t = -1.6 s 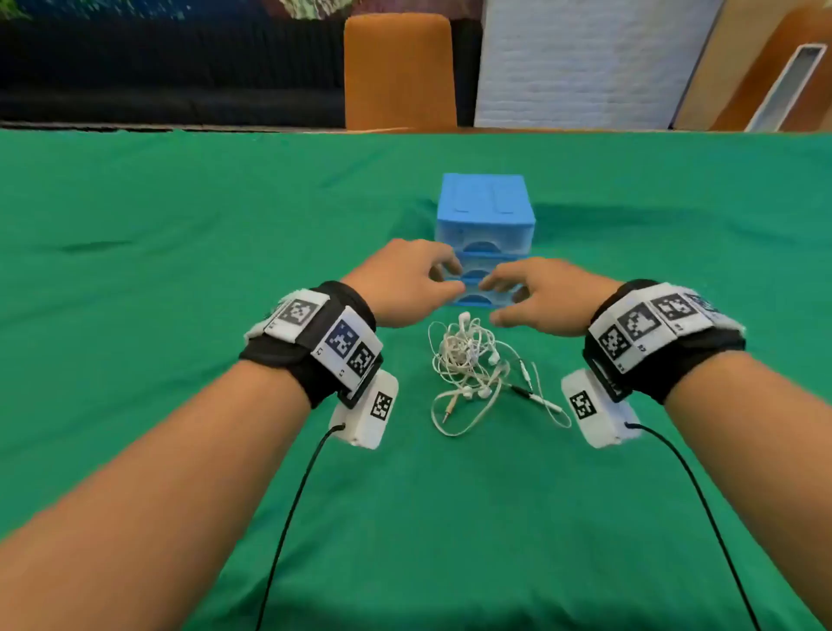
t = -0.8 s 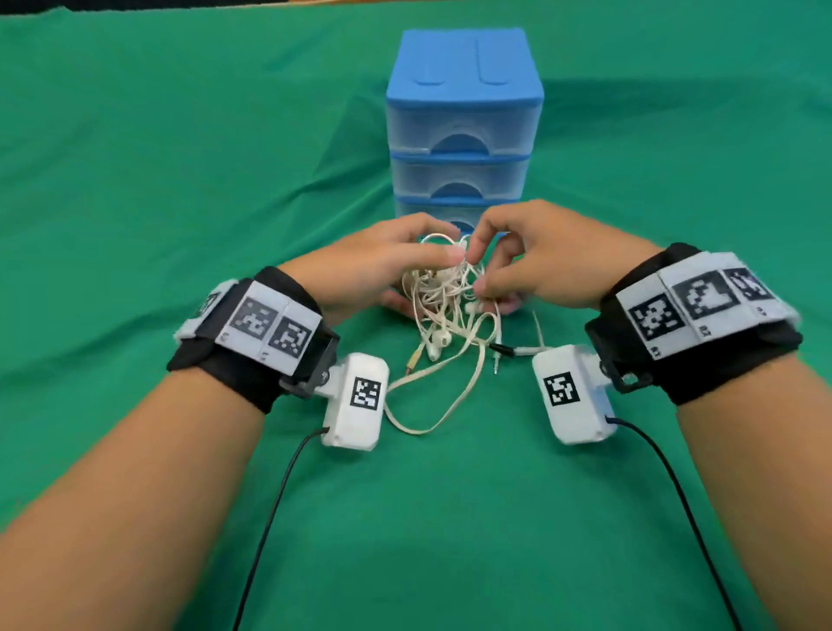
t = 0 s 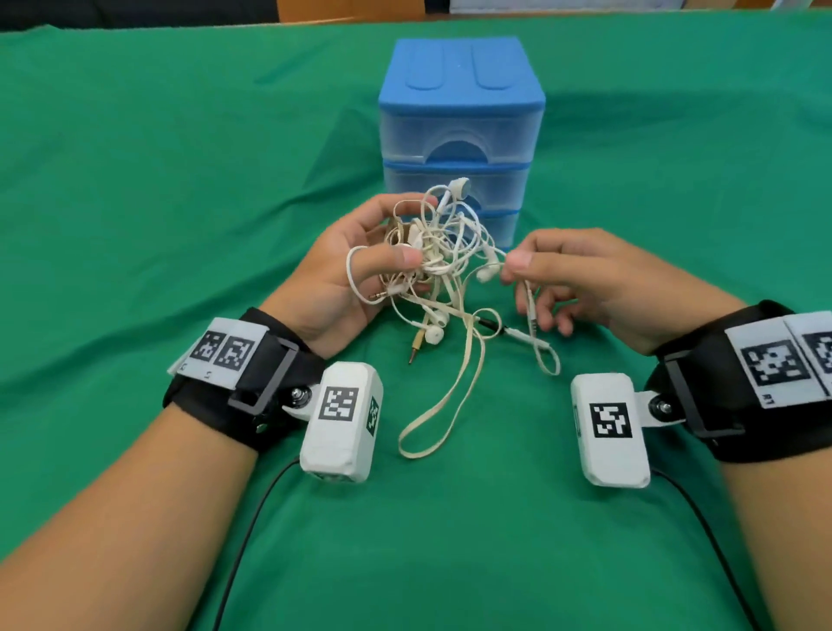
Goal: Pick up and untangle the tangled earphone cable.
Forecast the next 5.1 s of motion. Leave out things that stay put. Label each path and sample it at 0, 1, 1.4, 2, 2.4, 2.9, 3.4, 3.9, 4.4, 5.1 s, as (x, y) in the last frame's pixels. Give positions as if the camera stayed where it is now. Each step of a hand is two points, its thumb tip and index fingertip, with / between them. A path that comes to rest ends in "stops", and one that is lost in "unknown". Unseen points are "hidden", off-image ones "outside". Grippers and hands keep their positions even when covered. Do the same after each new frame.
tangled bunch of white earphones: (435, 254) (433, 250) (439, 255) (437, 268) (441, 274) (442, 293) (455, 300) stops
cream flat-cable earphones: (452, 325) (477, 321) (484, 327) (510, 306) (521, 271) (512, 280) (507, 280) (524, 241) (536, 205) (520, 209)
left hand: (422, 265)/(436, 210) (418, 249)/(442, 213) (424, 250)/(442, 216) (435, 254)/(448, 225) (439, 279)/(466, 234) (485, 277)/(475, 265) (479, 252)/(476, 250) (467, 237)/(469, 240) (443, 212)/(441, 229) (447, 229)/(469, 215)
right hand: (507, 271)/(511, 287) (522, 256)/(527, 250) (527, 221)/(542, 224) (498, 302)/(508, 308) (520, 257)/(511, 267) (509, 249)/(505, 282) (486, 257)/(497, 254) (593, 139)/(598, 149) (610, 151)/(624, 136) (578, 155)/(569, 168)

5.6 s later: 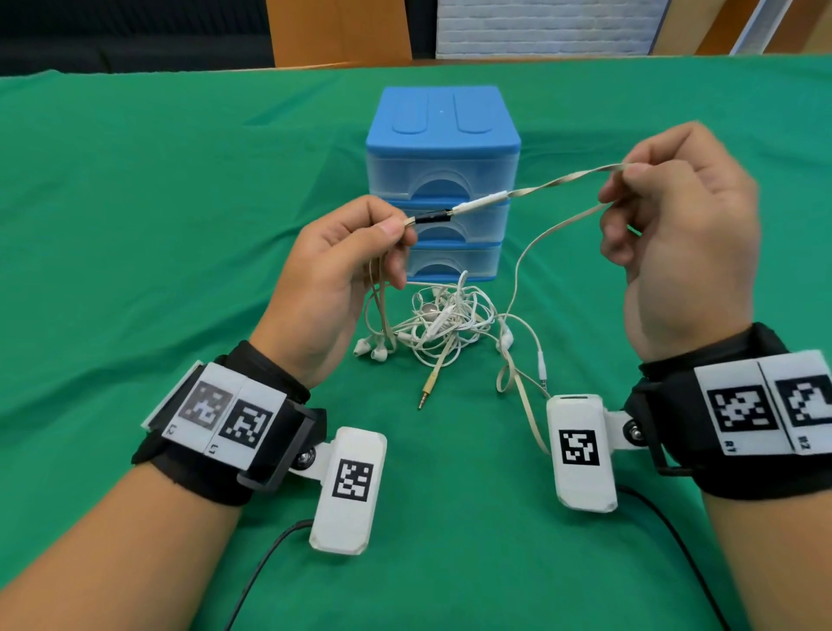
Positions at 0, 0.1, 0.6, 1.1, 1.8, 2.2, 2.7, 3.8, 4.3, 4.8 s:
tangled bunch of white earphones: (445, 320) (445, 320) (445, 320) (445, 320) (441, 315) (434, 320) (421, 326) (428, 349) (419, 338) (409, 347)
cream flat-cable earphones: (501, 215) (503, 215) (512, 214) (497, 257) (516, 217) (538, 219) (450, 265) (483, 239) (524, 227) (469, 308)
left hand: (397, 229)/(406, 243) (395, 229)/(405, 246) (393, 233)/(392, 247) (431, 256)/(444, 254) (416, 256)/(432, 271) (433, 278)/(445, 275) (433, 258)/(432, 252) (447, 277)/(455, 226) (447, 280)/(449, 300) (447, 285)/(443, 307)
right hand: (629, 178)/(637, 180) (625, 174)/(632, 175) (652, 122)/(662, 133) (581, 252)/(531, 198) (565, 134)/(559, 145) (607, 140)/(604, 140) (433, 287)/(437, 279) (477, 195)/(481, 212) (586, 135)/(574, 148) (439, 288)/(431, 276)

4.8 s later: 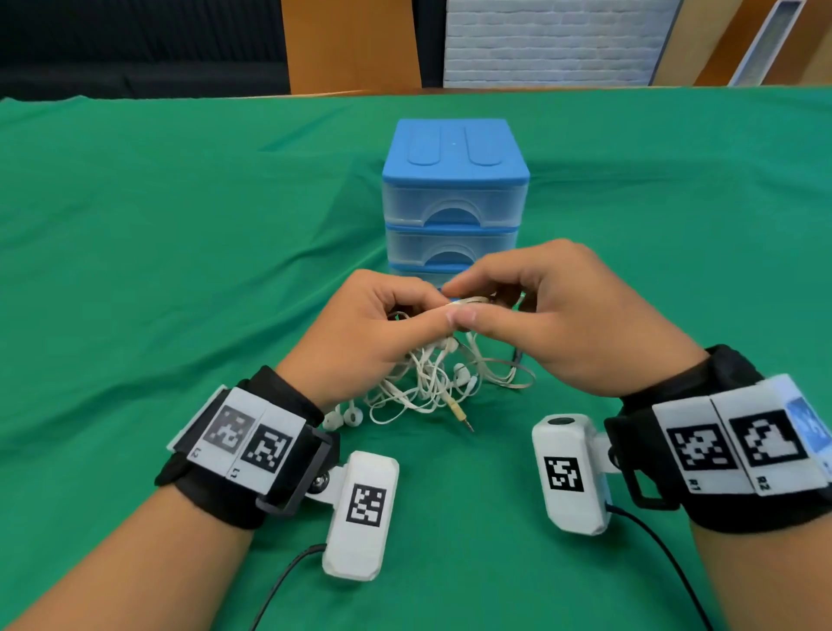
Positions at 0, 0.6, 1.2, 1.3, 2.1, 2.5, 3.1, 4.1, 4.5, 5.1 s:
tangled bunch of white earphones: (422, 368) (469, 323) (471, 335) (485, 342) (440, 326) (442, 332) (446, 335) (444, 333) (446, 337) (427, 341)
cream flat-cable earphones: (481, 332) (515, 270) (508, 281) (507, 284) (502, 310) (509, 319) (516, 300) (507, 318) (512, 312) (514, 311)
left hand: (459, 309)/(455, 330) (439, 320)/(460, 293) (424, 284)/(469, 281) (462, 300)/(479, 279) (441, 282)/(433, 270) (449, 310)/(437, 291) (454, 332)/(440, 304) (454, 307)/(450, 263) (456, 307)/(423, 290) (429, 292)/(425, 285)
right hand: (452, 313)/(444, 300) (546, 196)/(544, 221) (526, 207)/(528, 243) (515, 211)/(519, 248) (517, 234)/(516, 291) (498, 262)/(501, 294) (547, 223)/(539, 235) (485, 274)/(477, 305) (516, 233)/(499, 264) (549, 212)/(529, 238)

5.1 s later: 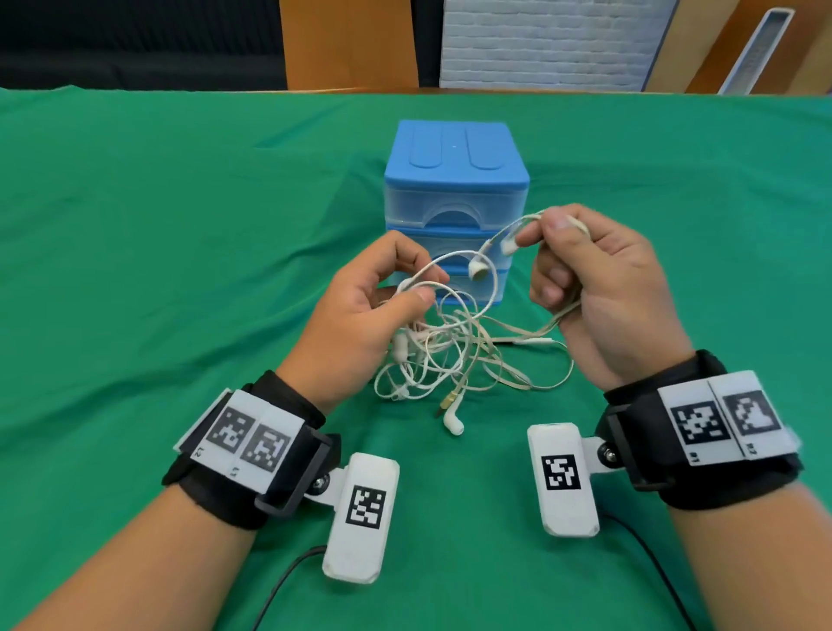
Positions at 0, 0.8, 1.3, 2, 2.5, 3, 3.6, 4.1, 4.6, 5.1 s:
tangled bunch of white earphones: (429, 341) (381, 347) (397, 359) (400, 360) (390, 361) stops
cream flat-cable earphones: (514, 312) (526, 324) (510, 322) (495, 323) (517, 319) (482, 317) (541, 255) (555, 251) (551, 288) (521, 254)
left hand: (430, 292)/(427, 285) (365, 290)/(402, 287) (437, 302)/(433, 310) (433, 315)/(442, 319) (432, 305)/(443, 283) (419, 274)/(425, 233) (379, 250)/(389, 235) (350, 231)/(358, 183) (392, 251)/(414, 196) (431, 271)/(430, 198)
right hand: (548, 217)/(530, 242) (591, 209)/(566, 226) (514, 207)/(494, 232) (522, 263)/(510, 286) (548, 275)/(573, 312) (533, 262)/(529, 253) (567, 216)/(577, 239) (594, 243)/(588, 237) (523, 227)/(509, 194) (512, 178)/(480, 227)

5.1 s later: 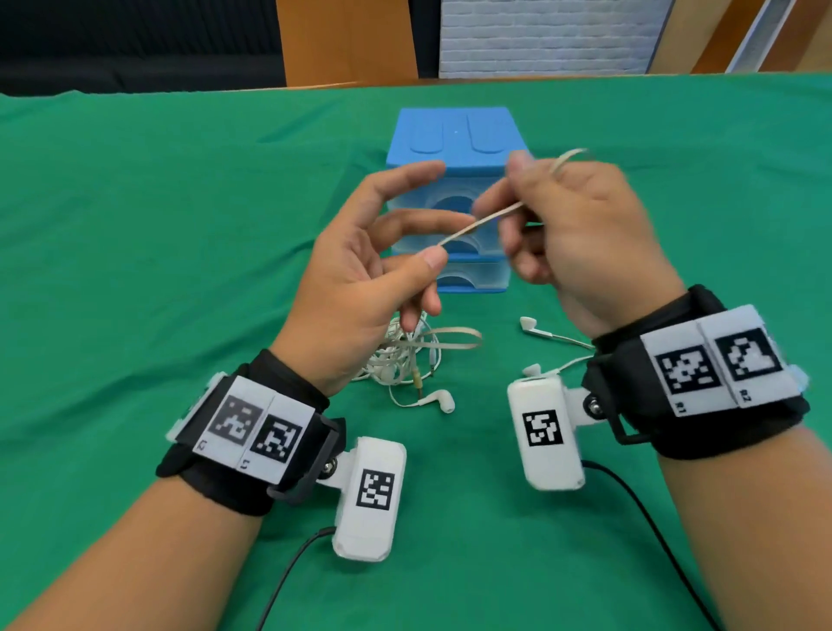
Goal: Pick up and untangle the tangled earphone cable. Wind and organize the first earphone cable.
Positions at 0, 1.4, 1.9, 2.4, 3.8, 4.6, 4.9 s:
cream flat-cable earphones: (526, 234) (542, 251) (532, 281) (514, 307) (568, 304) (568, 311) (568, 300)
left hand: (436, 255)/(433, 181) (435, 253)/(455, 234) (423, 248)/(453, 235) (453, 270)/(470, 221) (434, 325)/(449, 301) (429, 279)/(441, 285) (443, 318)/(440, 303)
right hand: (515, 158)/(483, 209) (588, 149)/(586, 175) (540, 201)/(531, 165) (450, 306)/(443, 287) (587, 274)/(588, 275) (539, 355)/(535, 334) (563, 321)/(556, 317)

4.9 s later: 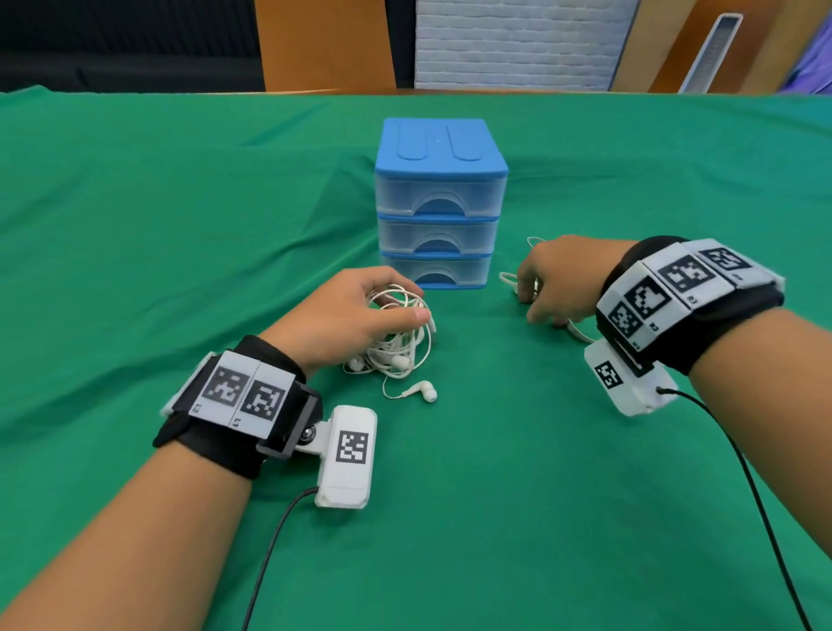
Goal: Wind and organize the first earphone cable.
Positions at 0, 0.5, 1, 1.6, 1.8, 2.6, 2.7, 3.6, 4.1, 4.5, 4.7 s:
tangled bunch of white earphones: (395, 333) (424, 321) (443, 311) (447, 317) (431, 290) (411, 273) (413, 273) (415, 330) (393, 312) (407, 319) (412, 319)
cream flat-cable earphones: (541, 293) (592, 264) stops
left hand: (430, 310)/(427, 296) (396, 257)/(415, 236) (435, 309)/(440, 274) (440, 308)/(444, 291) (411, 271)/(418, 271) (383, 250)/(392, 238) (384, 249)/(395, 237) (436, 281)/(434, 291) (391, 258)/(394, 269) (393, 265)/(421, 266) (405, 274)/(426, 261)
right hand: (537, 313)/(530, 309) (440, 315)/(447, 302) (469, 290)/(470, 279) (470, 274)/(477, 254) (487, 263)/(497, 250) (503, 271)/(509, 294) (485, 293)/(498, 306) (461, 278)/(467, 284) (562, 200)/(562, 221) (526, 253)/(505, 266) (500, 247)/(480, 243)

